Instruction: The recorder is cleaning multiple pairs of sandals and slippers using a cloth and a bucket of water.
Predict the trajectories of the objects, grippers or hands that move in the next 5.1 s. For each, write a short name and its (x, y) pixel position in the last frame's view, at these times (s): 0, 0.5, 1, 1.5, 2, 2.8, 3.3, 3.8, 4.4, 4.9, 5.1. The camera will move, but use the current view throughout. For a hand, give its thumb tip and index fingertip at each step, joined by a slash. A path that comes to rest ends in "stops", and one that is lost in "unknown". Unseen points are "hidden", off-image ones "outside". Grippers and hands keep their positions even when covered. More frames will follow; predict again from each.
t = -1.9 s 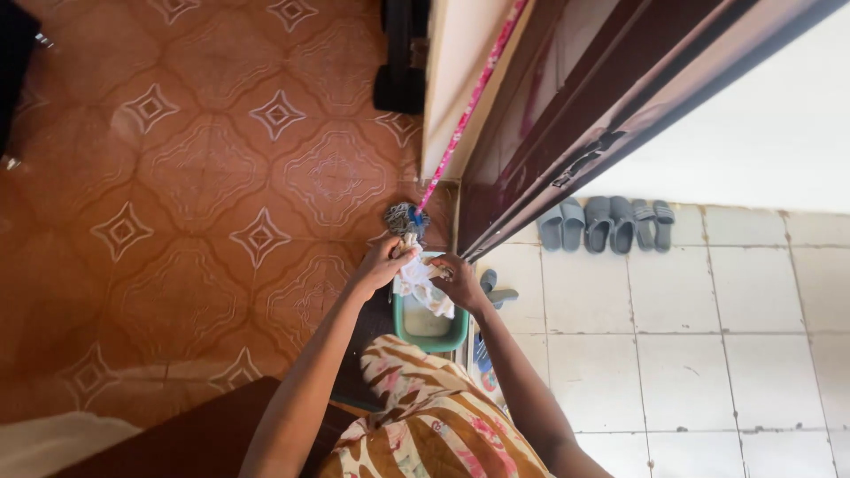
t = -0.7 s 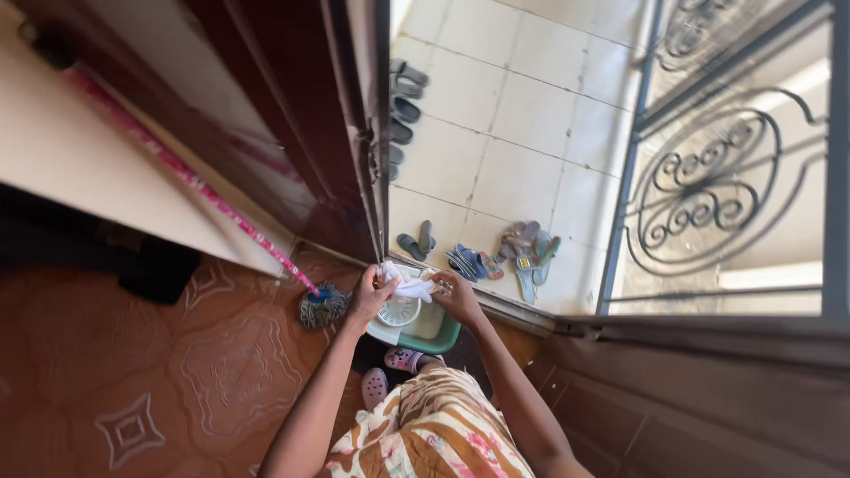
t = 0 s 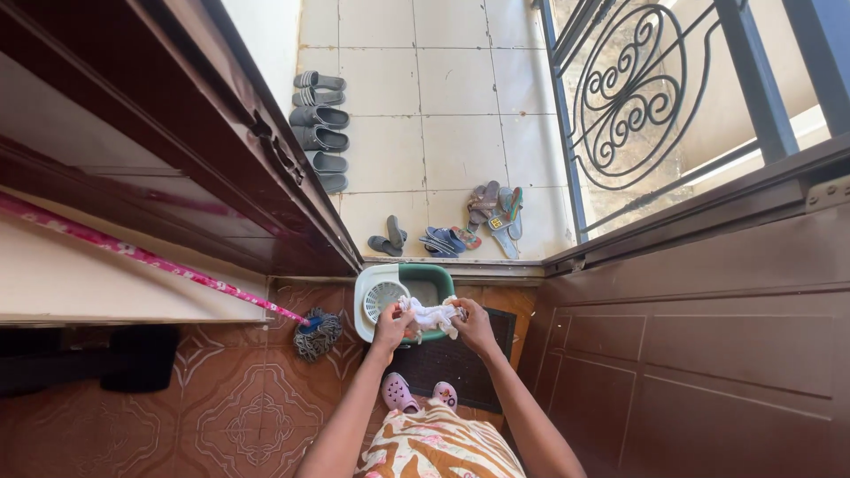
white cleaning cloth: (432, 316) (433, 295) (427, 282) hidden hidden (425, 313) (429, 301) (424, 294) (410, 303) stops
left hand: (413, 311)/(412, 306) (427, 303)/(429, 303) (419, 306)/(417, 302) (419, 301)/(422, 303) (423, 301)/(424, 302) (415, 303)/(429, 305) (428, 295)/(437, 296) (426, 296)/(430, 296) (414, 312)/(409, 309) stops
right hand: (450, 316)/(452, 304) (442, 291)/(444, 287) (433, 286)/(431, 275) (422, 298)/(424, 296) (419, 307)/(421, 301) (427, 297)/(428, 291) (431, 283)/(417, 282) (423, 284)/(415, 277) (410, 287)/(408, 292) (419, 287)/(414, 295) (422, 289)/(417, 297)

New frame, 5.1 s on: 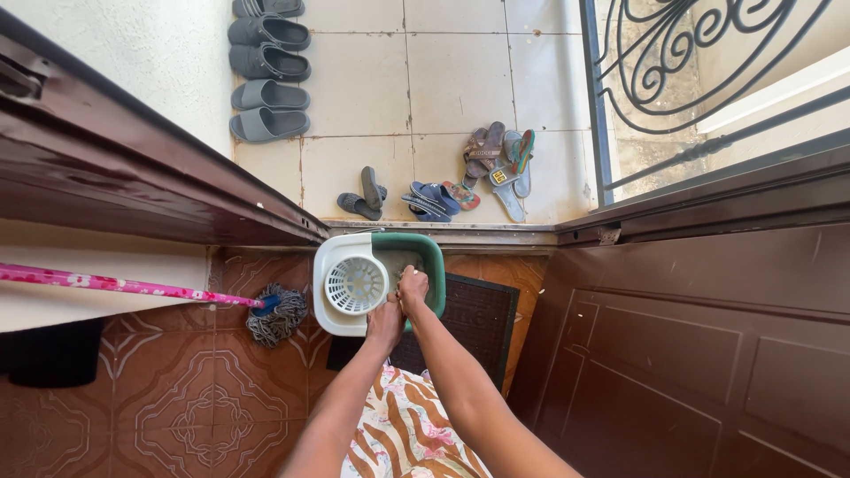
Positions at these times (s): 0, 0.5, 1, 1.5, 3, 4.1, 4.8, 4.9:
white cleaning cloth: (397, 295) (415, 316) (459, 279) (565, 214) (475, 186) (525, 104) outside outside
brown cross-strap sandal: (486, 149) (486, 149) (486, 149) (486, 149) (476, 167) (540, 44) outside outside
left hand: (402, 305)/(393, 304) (421, 316)/(409, 306) (432, 256)/(431, 260) (508, 201)/(508, 204) (463, 183)/(462, 184) (459, 77)/(472, 83) outside outside
right hand: (408, 266)/(400, 277) (410, 293)/(410, 288) (460, 254)/(465, 252) (560, 198)/(560, 192) (475, 190)/(475, 182) (520, 118)/(511, 87) outside outside

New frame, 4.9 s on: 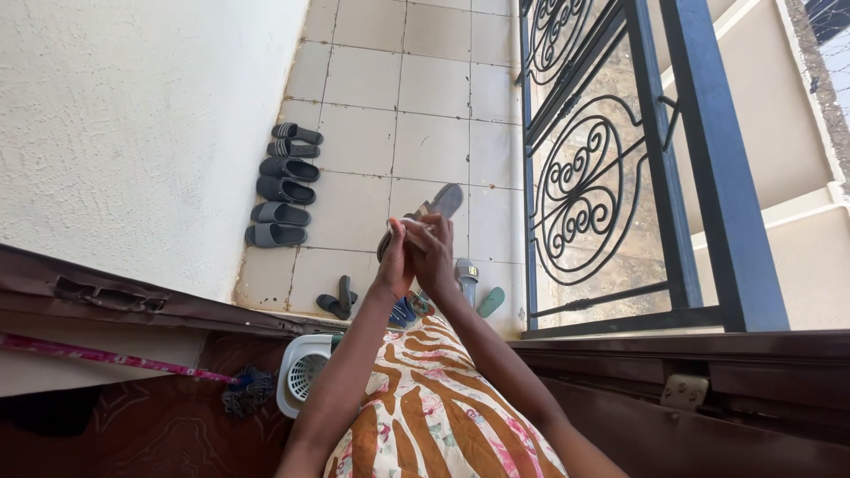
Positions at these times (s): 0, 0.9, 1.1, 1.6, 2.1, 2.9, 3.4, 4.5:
white cleaning cloth: (426, 220) (405, 228) (385, 233) (423, 216) (459, 201) (466, 201) (412, 202) (424, 251)
brown cross-strap sandal: (425, 215) (383, 195) (394, 193) (400, 227) (387, 232) (394, 244) (406, 221) (418, 187)
left hand: (386, 216)/(424, 215) (402, 225)/(398, 221) (413, 234)/(413, 219) (412, 269)/(411, 265) (391, 270)/(392, 275) (376, 258)/(399, 245) (391, 242)/(422, 223) (375, 219)/(398, 206)
right hand: (404, 242)/(404, 222) (412, 240)/(412, 229) (402, 237)/(390, 236) (426, 217)/(428, 215) (455, 202)/(456, 194) (465, 190)/(461, 178) (427, 206)/(415, 187) (428, 243)/(428, 238)

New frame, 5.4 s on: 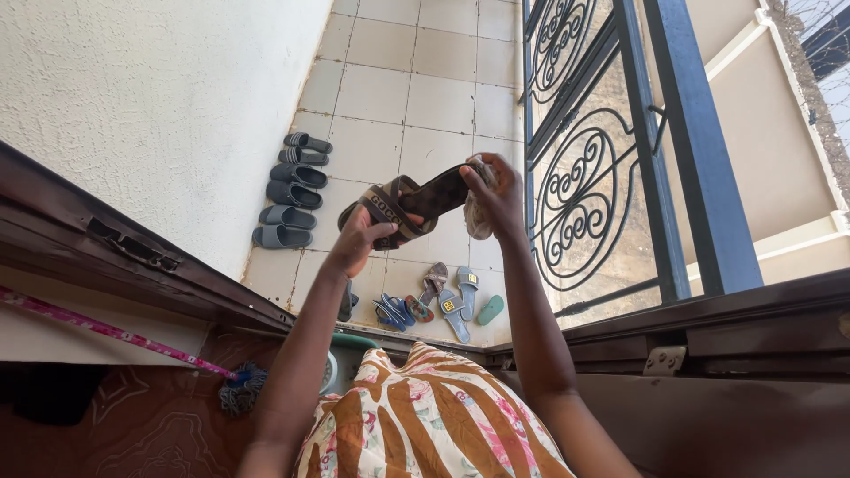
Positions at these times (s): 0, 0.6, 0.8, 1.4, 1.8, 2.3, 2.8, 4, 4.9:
white cleaning cloth: (478, 202) (425, 237) (422, 234) (414, 227) (418, 236) (434, 273) (410, 240) outside outside
brown cross-strap sandal: (405, 208) (400, 217) (396, 213) (376, 212) (380, 214) (422, 222) (341, 239) outside outside
left hand: (393, 228)/(397, 190) (394, 198)/(398, 203) (389, 193)/(395, 203) (406, 195)/(396, 213) (413, 204)/(404, 213) (407, 219)/(347, 175) (344, 247)/(337, 214) outside outside
right hand: (461, 172)/(469, 164) (427, 203)/(436, 200) (408, 230)/(412, 223) (392, 246)/(425, 214) (396, 249)/(404, 231) (428, 218)/(426, 211) (385, 223)/(392, 221) outside outside

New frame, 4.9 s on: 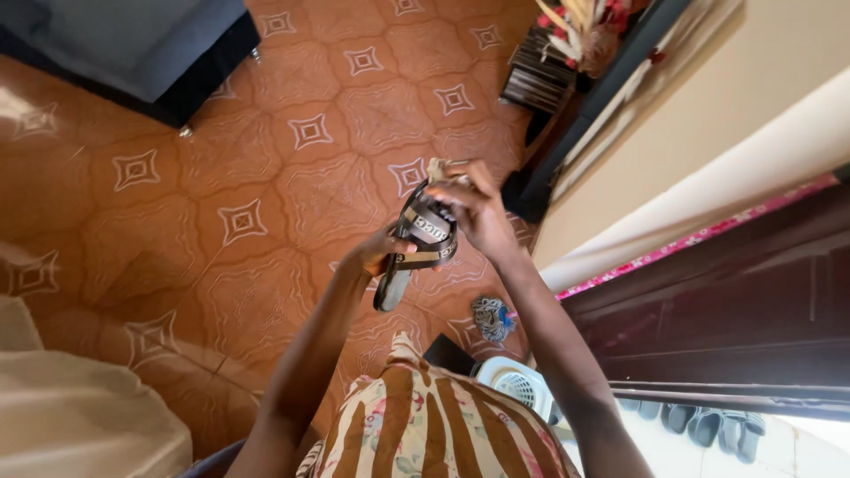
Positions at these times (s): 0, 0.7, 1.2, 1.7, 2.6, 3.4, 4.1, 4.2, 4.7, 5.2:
white cleaning cloth: (440, 173) (453, 162) (467, 160) (495, 179) (586, 213) (794, 419) outside outside outside outside
brown cross-strap sandal: (417, 243) (410, 230) (434, 226) (449, 233) (526, 266) (659, 404) outside outside outside outside
left hand: (408, 253)/(437, 230) (399, 235)/(431, 224) (427, 242)/(454, 221) (446, 251)/(461, 221) (521, 279)/(541, 273) (643, 418)/(673, 409) outside outside outside outside
right hand: (451, 197)/(433, 180) (449, 167)/(451, 150) (453, 168)/(451, 151) (490, 170)/(496, 163) (561, 244)/(571, 224) (790, 430)/(798, 422) outside outside outside outside

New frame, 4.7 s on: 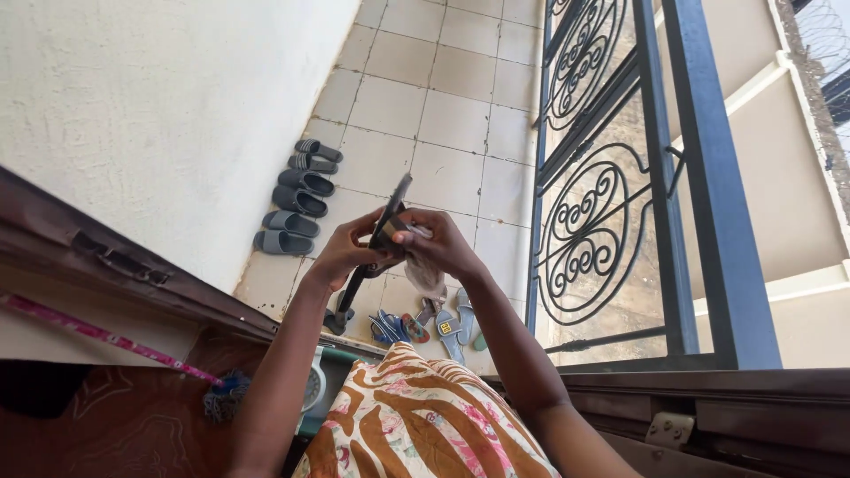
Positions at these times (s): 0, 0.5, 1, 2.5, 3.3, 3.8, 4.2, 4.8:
white cleaning cloth: (424, 270) (419, 252) hidden (397, 265) (408, 255) (409, 216) (362, 262) (430, 253)
brown cross-strap sandal: (376, 247) (427, 202) (369, 226) (362, 236) (371, 271) (349, 271) (342, 257) (341, 256)
left hand: (387, 252)/(387, 209) (398, 208)/(412, 209) (389, 201)/(390, 215) (333, 210)/(340, 215) (371, 269)/(376, 218) (358, 244)/(353, 232) (340, 223)/(337, 221) (312, 242)/(296, 242)
right hand: (395, 234)/(391, 231) (406, 219)/(408, 208) (403, 214)/(403, 205) (373, 255)/(387, 225) (383, 250)/(382, 225) (406, 211)/(422, 172) (351, 259)/(357, 242) (435, 241)/(439, 222)

